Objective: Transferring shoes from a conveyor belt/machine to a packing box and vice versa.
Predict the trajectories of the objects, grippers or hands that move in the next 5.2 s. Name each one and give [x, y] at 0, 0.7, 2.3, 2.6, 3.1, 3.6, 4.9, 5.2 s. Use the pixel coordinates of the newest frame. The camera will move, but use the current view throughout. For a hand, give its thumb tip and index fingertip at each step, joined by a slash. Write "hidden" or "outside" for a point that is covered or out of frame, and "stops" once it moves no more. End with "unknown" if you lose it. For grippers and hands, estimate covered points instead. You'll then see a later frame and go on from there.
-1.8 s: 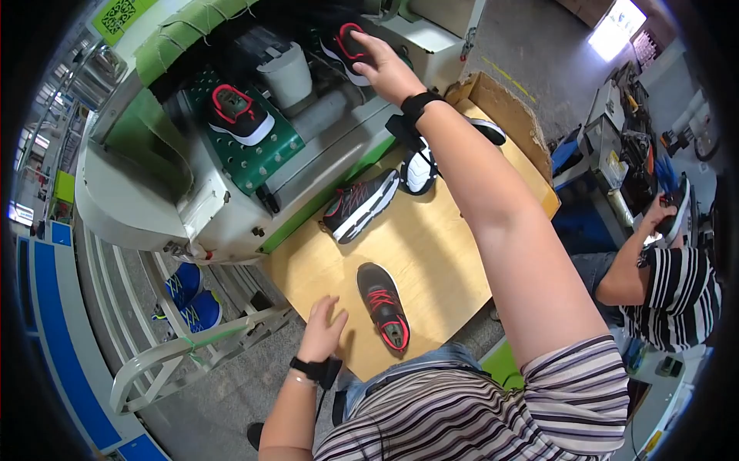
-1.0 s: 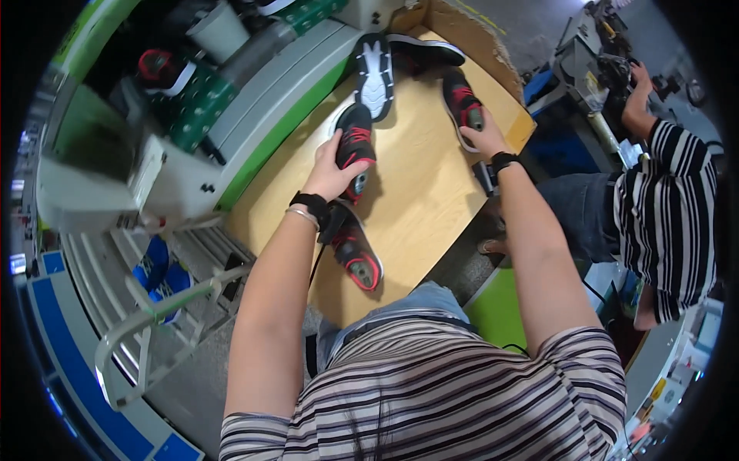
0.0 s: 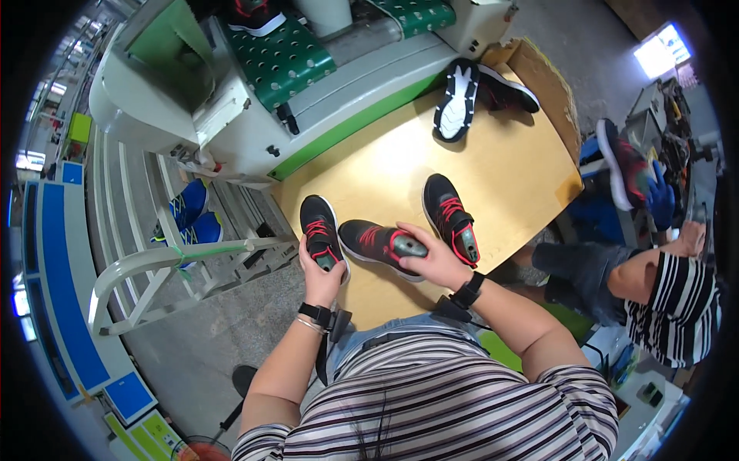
black sneaker with red laces: [382, 245] [387, 1] hidden hidden outside outside outside hidden
black sneaker with red laces: [322, 234] [273, 54] [264, 20] [264, 20] [264, 20] [264, 20] hidden hidden
black sneaker with red laces: [456, 100] [456, 100] [456, 100] [456, 100] [456, 100] [456, 100] [422, 147] [384, 218]
black sneaker with red laces: [450, 218] [450, 218] [373, 211] [371, 214] [371, 211] [282, 57] [269, 26] [269, 26]
black sneaker with red laces: hidden [462, 142] [429, 218] [412, 222] [415, 224] [413, 115] outside outside
black sneaker with red laces: hidden hidden hidden hidden hidden hidden [483, 168] [460, 168]
left hand: [341, 264]/[304, 239] [279, 38]/[228, 41] [386, 244]/[359, 211] [381, 247]/[355, 215] [372, 226]/[344, 200] [289, 55]/[246, 37] [384, 181]/[380, 155] [338, 227]/[336, 207]
right hand: [403, 264]/[400, 226] [403, 15]/outside [431, 254]/[449, 226] [412, 257]/[432, 222] [414, 259]/[434, 221] [436, 146]/[470, 105] [463, 191]/[502, 175] [456, 200]/[477, 163]

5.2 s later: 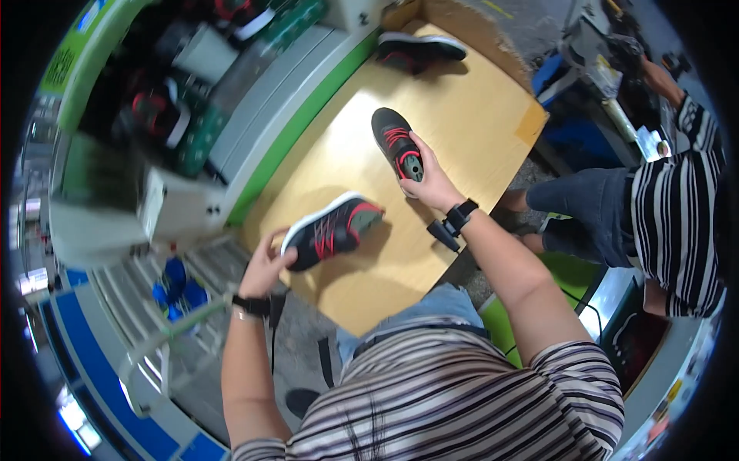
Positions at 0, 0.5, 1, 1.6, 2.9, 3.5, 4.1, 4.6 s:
black sneaker with red laces: [331, 230] [329, 234] [364, 274] stops
black sneaker with red laces: [421, 51] [421, 51] [421, 51] [421, 51] [421, 51] [421, 51] [410, 217] [391, 241]
black sneaker with red laces: [398, 145] [382, 220] [374, 229] [380, 233] [380, 161] [229, 13] stops
black sneaker with red laces: hidden hidden [366, 94] [366, 94] [255, 167] [160, 107] stops
left hand: [295, 254]/[291, 233] [310, 214]/[298, 206] [348, 246]/[311, 223] [338, 215]/[317, 192] [265, 200]/[254, 183] [238, 213]/[214, 186] [318, 289]/[303, 270] [318, 260]/[300, 237]
right hand: [404, 181]/[413, 134] [405, 254]/[392, 210] [393, 265]/[387, 223] [410, 135]/[441, 106] [415, 176]/[419, 150] [369, 17]/[375, 20] [408, 242]/[406, 206] [408, 266]/[414, 225]

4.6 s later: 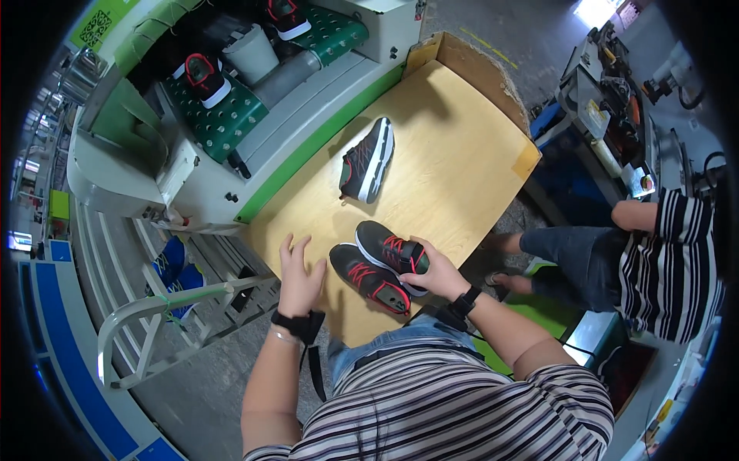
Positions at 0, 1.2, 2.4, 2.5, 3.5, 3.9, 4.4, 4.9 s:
black sneaker with red laces: [390, 254] [405, 109] [296, 23] [296, 23] [296, 23] hidden hidden hidden
black sneaker with red laces: [367, 161] [283, 118] [196, 92] [196, 92] [196, 92] [196, 92] [196, 92] hidden
black sneaker with red laces: hidden hidden [399, 105] [399, 105] [414, 139] [381, 223] [377, 257] [380, 257]
left hand: [322, 261]/[308, 238] [293, 157]/[256, 126] [319, 284]/[294, 260] [320, 284]/[295, 260] [333, 289]/[298, 265] [337, 291]/[296, 260] [343, 297]/[299, 256] [344, 261]/[331, 236]
right hand: [404, 276]/[412, 241] [420, 134]/[439, 105] [377, 287]/[379, 253] [371, 291]/[372, 258] [404, 123]/[434, 116] [408, 230]/[396, 199] [390, 271]/[405, 243] [390, 269]/[405, 242]

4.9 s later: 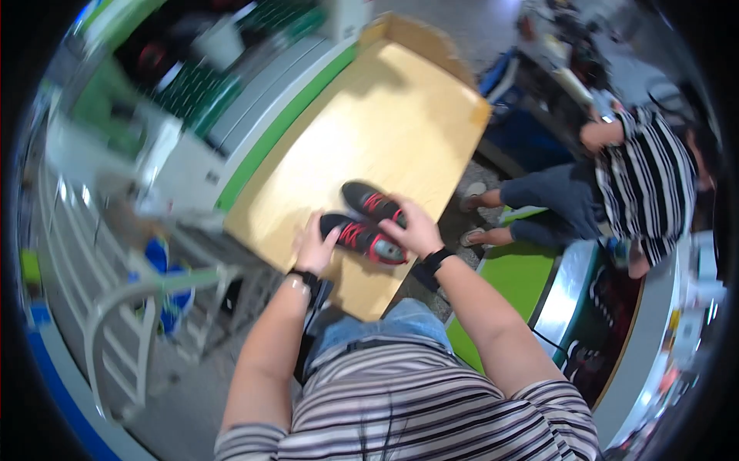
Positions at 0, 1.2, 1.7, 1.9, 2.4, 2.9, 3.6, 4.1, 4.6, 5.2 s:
black sneaker with red laces: [373, 204] [384, 214] [383, 201] [376, 206] [386, 200] [371, 205] [382, 207] [384, 211] [393, 202] [375, 210]
black sneaker with red laces: hidden [344, 114] [344, 114] [344, 114] [374, 114] [363, 171] [345, 272] [331, 276] [343, 274] [343, 274]
black sneaker with red laces: hidden hidden hidden hidden hidden hidden [361, 116] [361, 116] [356, 99] hidden
left hand: [334, 232]/[315, 213] [320, 220]/[307, 202] [324, 199]/[301, 178] [317, 146]/[286, 140] [380, 132]/[350, 105] [276, 194]/[260, 176] [324, 278]/[309, 251] [317, 268]/[318, 248] [315, 131]/[300, 117] [306, 149]/[294, 151]
right hand: [382, 225]/[390, 196] [365, 226]/[380, 197] [381, 229]/[392, 202] [377, 237]/[389, 207] [371, 239]/[382, 210] [356, 231]/[370, 201] [363, 217]/[380, 190] [363, 230]/[374, 196] [369, 238]/[377, 212] [362, 238]/[374, 199]

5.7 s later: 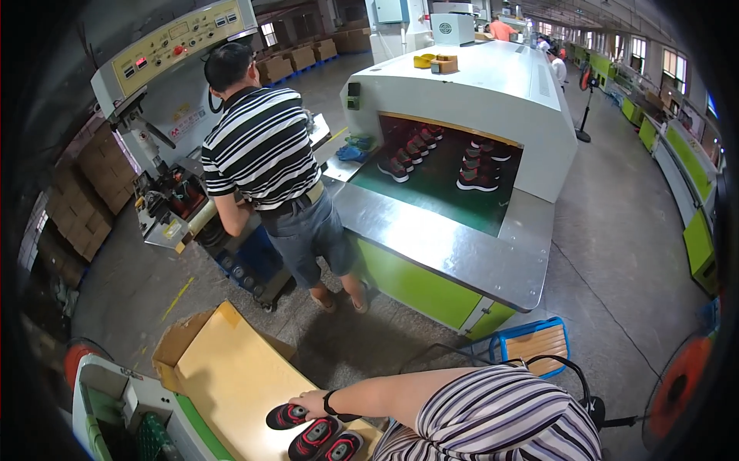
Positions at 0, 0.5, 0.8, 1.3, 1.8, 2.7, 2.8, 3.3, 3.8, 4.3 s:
black sneaker with red laces: [289, 415] [289, 406] [287, 409] [290, 410] [288, 411] [211, 410] [198, 418] [134, 443] stops
black sneaker with red laces: hidden hidden [206, 400] [206, 400] [206, 400] [206, 400] [206, 400] [206, 400] [209, 407] [262, 416]
left hand: outside outside outside outside outside [312, 456]/outside [314, 456]/outside [331, 458]/outside stops
right hand: [308, 421]/[288, 405] [307, 416]/[288, 396] [305, 418]/[287, 398] [309, 419]/[290, 399] [309, 421]/[288, 401] [224, 407]/[219, 394] [207, 410]/[200, 398] [168, 453]/[147, 434] [243, 421]/[212, 408] [279, 407]/[269, 402]

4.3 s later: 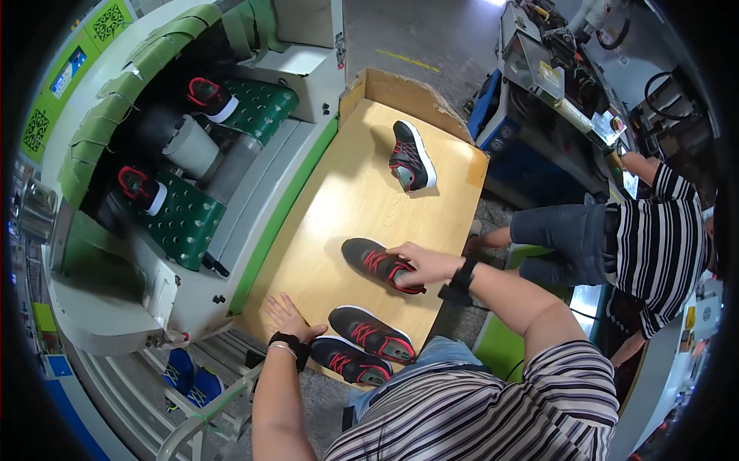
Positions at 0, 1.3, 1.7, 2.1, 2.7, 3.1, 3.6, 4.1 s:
black sneaker with red laces: [381, 265] [397, 322] stops
left hand: [327, 331]/[279, 295] [343, 326]/[330, 294] [381, 354]/[381, 325] [378, 347]/[379, 322] [379, 341]/[378, 318] [379, 344]/[379, 321] [381, 347]/[380, 323] unknown
right hand: [399, 280]/[392, 254] [431, 323]/[452, 308] [424, 442]/[424, 439] [430, 424]/[432, 421] [428, 424]/[427, 425] [426, 421]/[426, 421] [424, 423]/[425, 425] [423, 425]/[422, 426]

